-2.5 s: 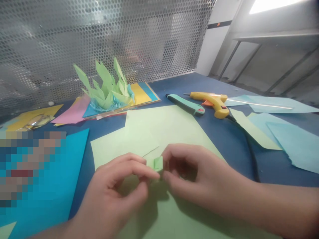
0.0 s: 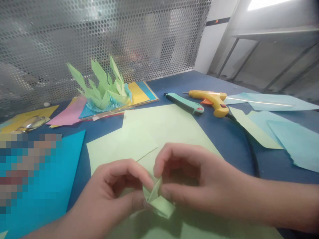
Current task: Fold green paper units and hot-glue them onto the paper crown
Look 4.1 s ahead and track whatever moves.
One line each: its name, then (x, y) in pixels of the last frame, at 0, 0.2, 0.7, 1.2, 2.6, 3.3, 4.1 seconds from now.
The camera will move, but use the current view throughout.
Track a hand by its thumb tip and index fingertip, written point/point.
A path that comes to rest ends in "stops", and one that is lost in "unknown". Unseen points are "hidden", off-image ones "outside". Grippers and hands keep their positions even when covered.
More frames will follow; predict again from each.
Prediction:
small folded green paper unit: (157, 198) (158, 193) (158, 186) (163, 173) (134, 159) (127, 160) (125, 169)
left hand: (168, 201)/(153, 190) (161, 184)/(155, 191) (155, 186)/(142, 183) (150, 187)/(171, 187) (136, 157)/(134, 143) (136, 154)/(141, 140) (126, 145)/(140, 152)
right hand: (156, 192)/(157, 179) (158, 197)/(160, 177) (162, 192)/(162, 181) (162, 181)/(156, 162) (131, 157)/(137, 156) (134, 155)/(116, 160) (137, 177)/(115, 202)

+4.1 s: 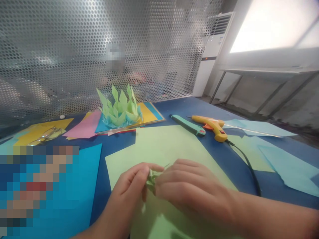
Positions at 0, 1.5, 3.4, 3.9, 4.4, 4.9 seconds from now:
small folded green paper unit: (152, 181) (162, 196) (165, 190) (167, 212) (147, 191) hidden
left hand: (149, 161)/(158, 168) (159, 178)/(165, 211) (176, 183)/(177, 180) unknown
right hand: (168, 186)/(155, 204) (174, 186)/(175, 212) (182, 214)/(160, 214) (157, 225)/(152, 215) (164, 210)/(160, 204) (136, 114)/(135, 107)

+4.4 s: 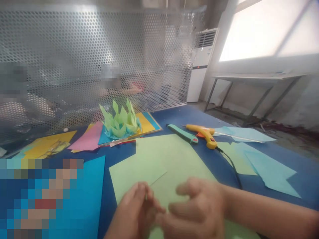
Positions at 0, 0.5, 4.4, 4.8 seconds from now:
small folded green paper unit: (147, 197) hidden (150, 177) (150, 176)
green and blue paper crown: (121, 123) (119, 122) (136, 145) (136, 145)
yellow hot glue gun: (203, 132) (203, 132) (190, 159) (189, 160)
left hand: (151, 177)/(151, 198) (143, 181)/(153, 201) (155, 180)/(150, 172) (154, 180)/(151, 171)
right hand: (161, 212)/(158, 207) (135, 126)/(135, 120) (188, 151)/(190, 153) (186, 152)/(190, 153)

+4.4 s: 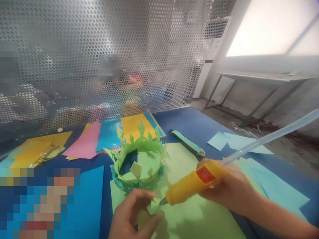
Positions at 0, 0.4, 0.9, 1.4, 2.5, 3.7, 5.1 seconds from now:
yellow hot glue gun: (197, 181) (197, 184) (198, 184) (199, 185) (203, 199) (202, 189) hidden
left hand: (160, 212)/(154, 199) (159, 212)/(155, 199) (157, 213)/(154, 200) (158, 212)/(154, 199) (161, 209)/(146, 203) (159, 209)/(152, 199) (154, 201)/(153, 204)
right hand: (198, 177)/(200, 178) (197, 179)/(201, 180) (196, 179)/(200, 180) (195, 177)/(199, 179) (194, 177)/(203, 189) (198, 183)/(197, 178) unknown

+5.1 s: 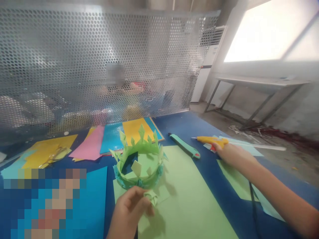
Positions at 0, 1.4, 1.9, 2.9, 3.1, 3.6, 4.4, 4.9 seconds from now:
small folded green paper unit: (151, 198) (164, 195) (154, 192) (153, 184) (152, 184) (151, 181) stops
left hand: (150, 192)/(150, 198) (132, 182)/(121, 166) (162, 162)/(159, 145) (123, 219)/(157, 154) (134, 208)/(156, 153) (134, 206)/(158, 156) stops

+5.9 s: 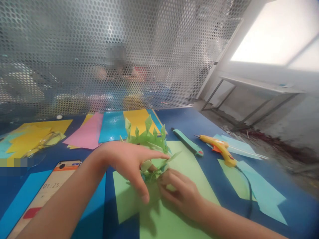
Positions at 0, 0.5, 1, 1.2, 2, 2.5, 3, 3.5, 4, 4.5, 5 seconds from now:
left hand: (145, 212)/(168, 154) (146, 211)/(166, 155) (150, 198)/(164, 153) (149, 196)/(163, 153) (146, 200)/(161, 158) (146, 201)/(162, 159) (147, 202)/(163, 160) (147, 201)/(163, 159) (147, 202)/(163, 159) (146, 200)/(163, 160) (146, 176)/(161, 151)
right hand: (158, 184)/(159, 188) (158, 184)/(158, 185) (157, 182)/(156, 176) (157, 181)/(156, 176) (158, 180)/(155, 177) (158, 180)/(154, 178) (159, 179)/(154, 178) (157, 179)/(154, 177) (158, 180)/(153, 178) (158, 181)/(153, 178) (160, 179)/(158, 171)

